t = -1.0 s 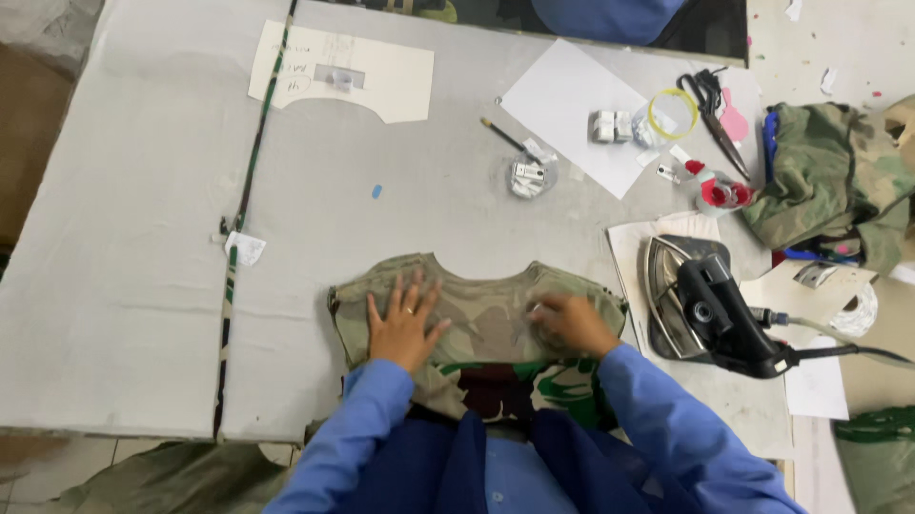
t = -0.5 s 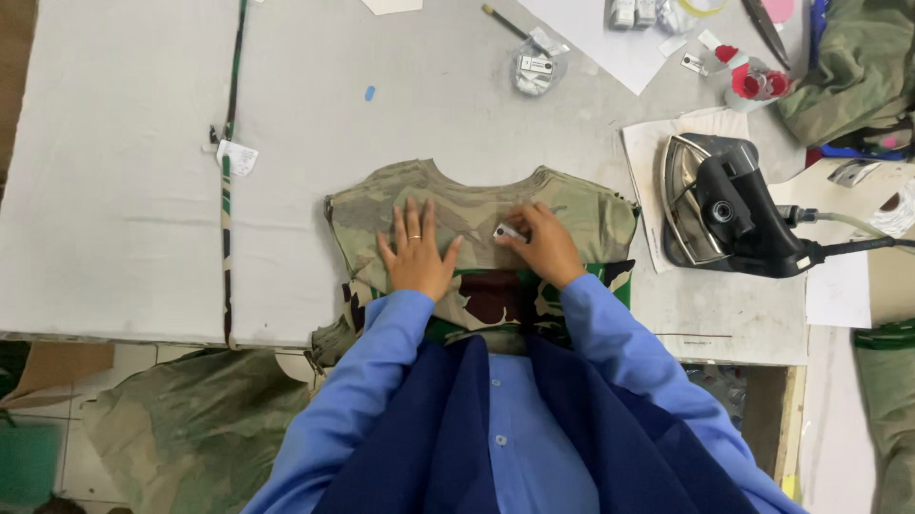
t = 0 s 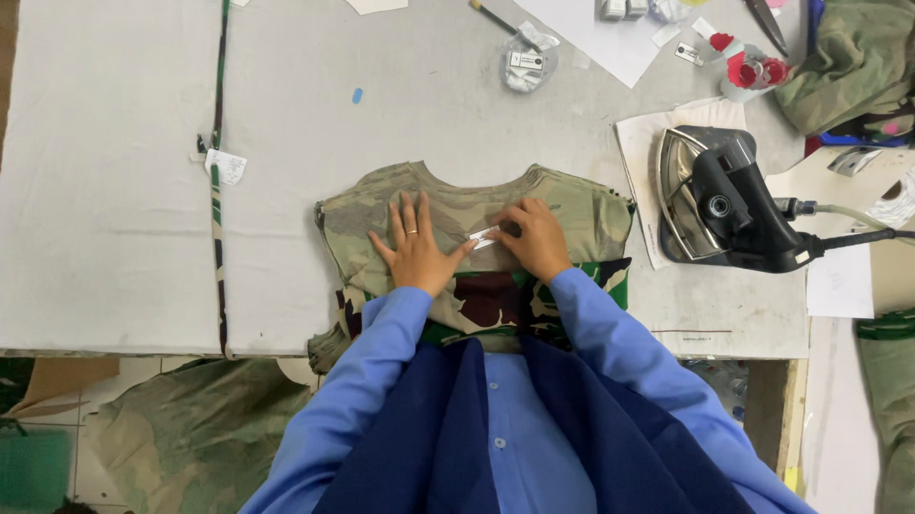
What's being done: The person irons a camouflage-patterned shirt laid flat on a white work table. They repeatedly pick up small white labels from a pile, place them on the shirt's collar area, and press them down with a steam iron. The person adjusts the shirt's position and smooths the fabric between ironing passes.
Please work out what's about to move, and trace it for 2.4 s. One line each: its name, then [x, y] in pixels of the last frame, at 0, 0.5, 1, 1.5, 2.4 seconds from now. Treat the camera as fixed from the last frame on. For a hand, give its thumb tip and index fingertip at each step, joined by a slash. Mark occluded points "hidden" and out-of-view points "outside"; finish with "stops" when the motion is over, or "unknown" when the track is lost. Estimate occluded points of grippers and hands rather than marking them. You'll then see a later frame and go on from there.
left hand: [472, 246]/[424, 196] [468, 239]/[415, 187] [465, 240]/[419, 190] [399, 216]/[380, 185] [445, 298]/[443, 291]
right hand: [490, 237]/[498, 224] [497, 239]/[531, 224] [494, 238]/[531, 224] [717, 156]/[752, 144] [691, 164]/[719, 154]

